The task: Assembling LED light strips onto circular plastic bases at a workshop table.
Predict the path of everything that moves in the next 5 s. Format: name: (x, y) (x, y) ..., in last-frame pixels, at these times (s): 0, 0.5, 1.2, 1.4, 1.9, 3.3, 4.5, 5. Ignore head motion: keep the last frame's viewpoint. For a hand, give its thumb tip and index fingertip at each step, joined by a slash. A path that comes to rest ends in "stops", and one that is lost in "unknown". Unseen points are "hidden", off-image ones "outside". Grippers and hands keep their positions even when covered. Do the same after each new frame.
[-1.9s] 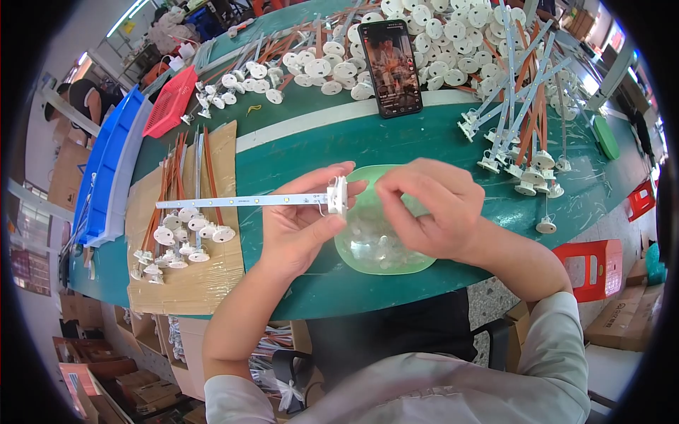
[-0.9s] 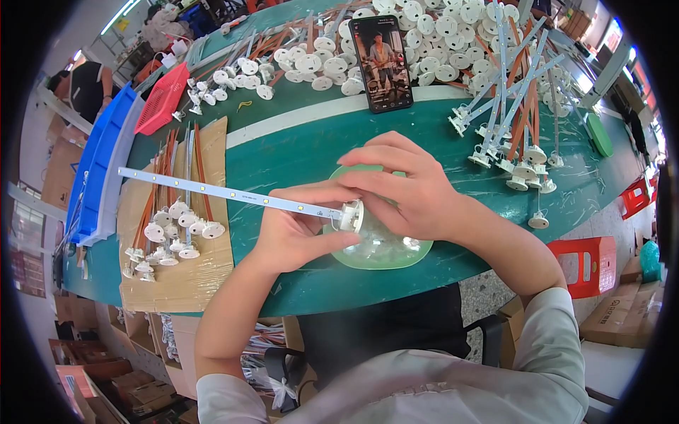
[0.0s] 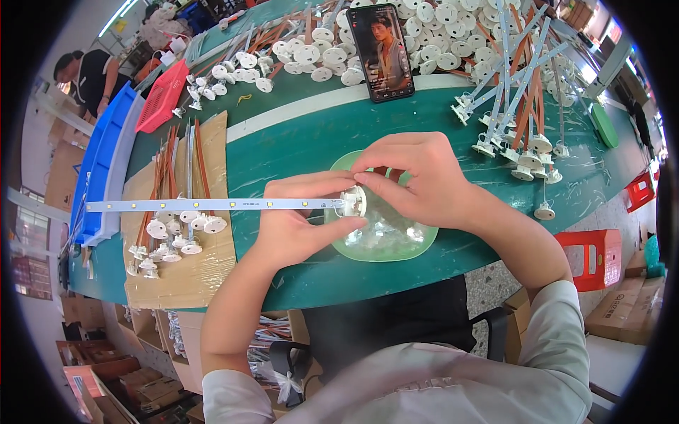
LED strip with round white base: (231, 205) (229, 208) (227, 220) (227, 220) (237, 209) (253, 194) (245, 174) (145, 164)
left hand: (359, 222)/(355, 185) (361, 224)/(356, 188) (362, 221)/(356, 189) (362, 224)/(356, 190) (337, 209)/(331, 164) (329, 219)/(323, 155) (345, 207)/(336, 156) (171, 195)/(164, 200)
right hand: (366, 176)/(359, 171) (369, 178)/(365, 173) (368, 184)/(367, 181) (369, 187)/(365, 184) (368, 187)/(367, 183) (359, 201)/(358, 193) (363, 190)/(355, 188) (362, 175)/(363, 167)

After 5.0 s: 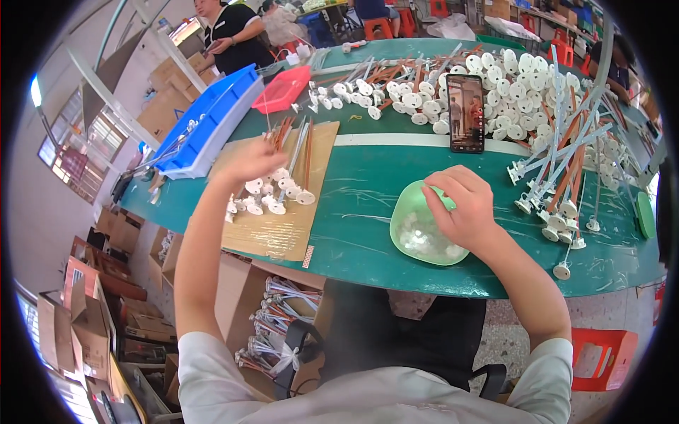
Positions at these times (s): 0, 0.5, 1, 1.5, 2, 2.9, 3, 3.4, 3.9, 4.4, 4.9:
LED strip with round white base: (597, 193) (597, 193) (600, 200) (564, 173) (477, 106) (384, 140) (389, 144) (375, 139) (363, 140) (367, 168) (362, 161)
left hand: (281, 161)/(272, 163) (382, 150)/(372, 140) (398, 166)/(393, 166) (433, 196)/(447, 175) (426, 184)/(443, 170) (417, 225)/(432, 188) (416, 223)/(429, 193) (417, 210)/(423, 180) (417, 198)/(420, 165) (425, 202)/(425, 160) (420, 191)/(419, 159)
right hand: (431, 189)/(433, 182) (466, 222)/(465, 216) (596, 195)/(600, 203) (562, 154)/(549, 172) (448, 133)/(444, 148) (443, 210)/(441, 199) (440, 208)/(438, 194) (440, 199)/(440, 185) (434, 224)/(430, 218) (448, 190)/(445, 185) (444, 194)/(437, 190)

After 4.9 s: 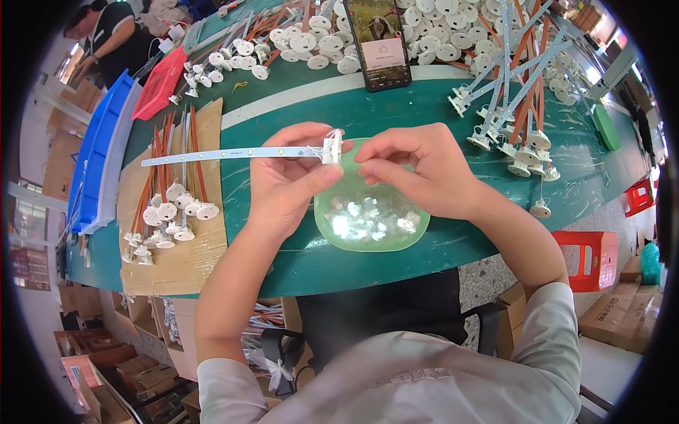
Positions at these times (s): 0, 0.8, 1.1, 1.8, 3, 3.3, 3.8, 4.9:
LED strip with round white base: (246, 154) (260, 159) (262, 164) (265, 163) (239, 131) (137, 121) hidden hidden
LED strip with round white base: hidden hidden hidden hidden hidden hidden (537, 127) (580, 153)
left hand: (337, 172)/(323, 124) (341, 180)/(332, 131) (346, 179)/(335, 134) (343, 193)/(336, 140) (339, 166)/(329, 112) (154, 171)/(147, 157) (201, 127)/(188, 119) (276, 128)/(270, 128)
right hand: (373, 162)/(361, 158) (372, 158)/(369, 151) (370, 172)/(365, 166) (369, 173)/(369, 167) (367, 162)/(365, 153) (535, 121)/(532, 116) (537, 121)/(546, 128) (587, 177)/(588, 180)

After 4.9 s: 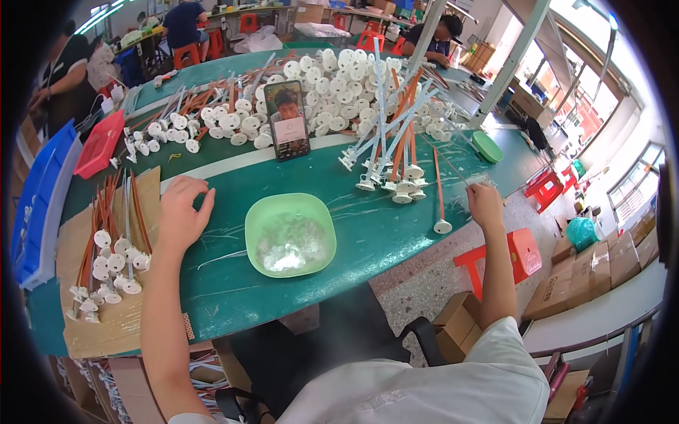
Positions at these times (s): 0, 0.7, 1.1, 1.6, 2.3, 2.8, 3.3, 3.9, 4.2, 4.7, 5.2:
LED strip with round white base: (458, 173) (443, 173) (472, 158) (459, 157) (455, 121) (292, 114) (250, 147) (213, 169) (215, 179) (199, 175) (192, 175)
LED strip with round white base: (439, 189) (439, 189) (439, 189) (447, 186) (430, 168) stops
left hand: (209, 191)/(204, 192) (226, 207)/(221, 207) (224, 214)/(219, 213) (231, 214)/(227, 212) (235, 217)/(231, 214) (325, 221)/(319, 190) (271, 213)/(276, 195) (258, 215)/(253, 196) (266, 222)/(257, 202) (244, 200)/(237, 183) (249, 200)/(243, 186)
right hand: (470, 188)/(472, 190) (443, 188)/(442, 198) (462, 178)/(457, 190) (453, 194)/(465, 197) (446, 143)/(447, 153) (301, 148)/(287, 172) (288, 217)/(288, 205) (282, 204)/(273, 195) (285, 209)/(275, 200) (287, 202)/(285, 189) (284, 243)/(278, 231)

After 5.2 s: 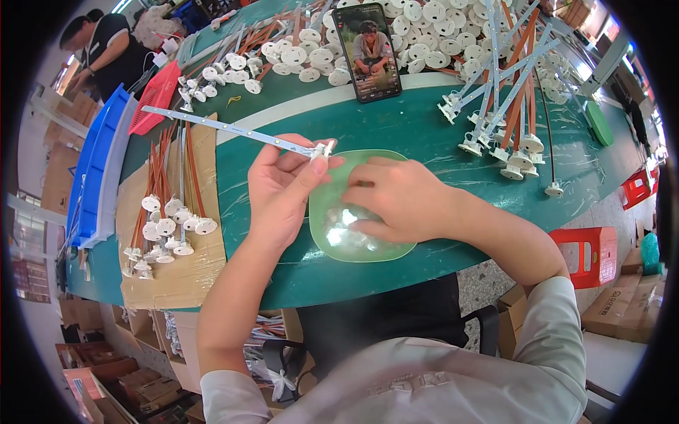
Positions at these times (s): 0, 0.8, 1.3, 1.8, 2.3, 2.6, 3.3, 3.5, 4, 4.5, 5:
LED strip with round white base: (239, 131) (240, 165) (252, 166) (252, 170) (259, 184) (252, 154) (189, 163) hidden hidden hidden hidden
LED strip with round white base: (552, 147) (552, 147) (552, 147) (552, 147) (552, 147) (552, 147) (552, 147) (562, 144) (511, 62) (334, 67) (279, 82)
left hand: (316, 160)/(309, 140) (327, 177)/(303, 134) (325, 194)/(308, 140) (331, 208)/(316, 149) (334, 209)/(315, 158) (335, 195)/(326, 137) (222, 189)/(204, 179) (234, 199)/(211, 200) (407, 191)/(415, 130) (337, 141)/(358, 123) (346, 156)/(361, 132)
right hand: (361, 212)/(355, 196) (359, 175)/(350, 163) (355, 187)/(348, 175) (356, 195)/(353, 189) (353, 184)/(353, 182) (353, 188)/(348, 181) (548, 132)/(560, 130) (550, 146)/(556, 149) (451, 66)/(443, 79) (354, 168)/(322, 154) (379, 163)/(367, 153)

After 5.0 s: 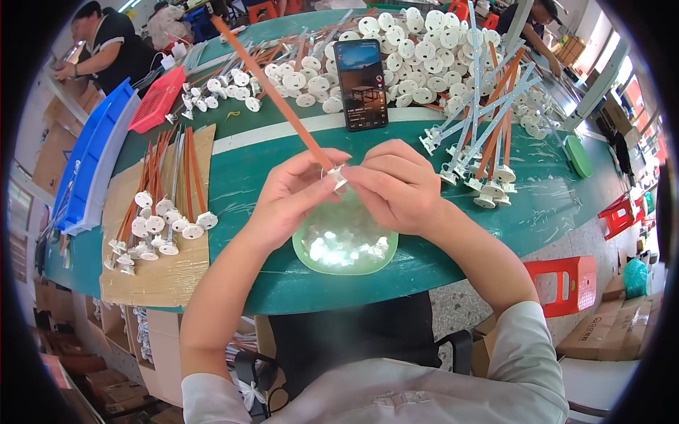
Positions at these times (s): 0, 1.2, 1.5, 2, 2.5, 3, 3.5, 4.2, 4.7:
LED strip with round white base: (281, 103) (261, 124) (269, 123) (276, 122) (241, 130) (246, 131) (248, 130) (240, 136) (251, 135)
left hand: (331, 175)/(346, 156) (335, 208)/(352, 182) (333, 203)/(353, 171) (335, 200)/(355, 172) (305, 157)/(314, 145) (315, 163)/(320, 147) (322, 168)/(325, 152) (322, 172)/(322, 147) (327, 173)/(327, 147)
right hand: (359, 184)/(349, 174) (351, 199)/(344, 188) (353, 194)/(345, 181) (351, 193)/(345, 180) (370, 210)/(364, 205) (347, 227)/(353, 214) (344, 248)/(342, 240) (345, 222)/(337, 215) (396, 311)/(356, 267)

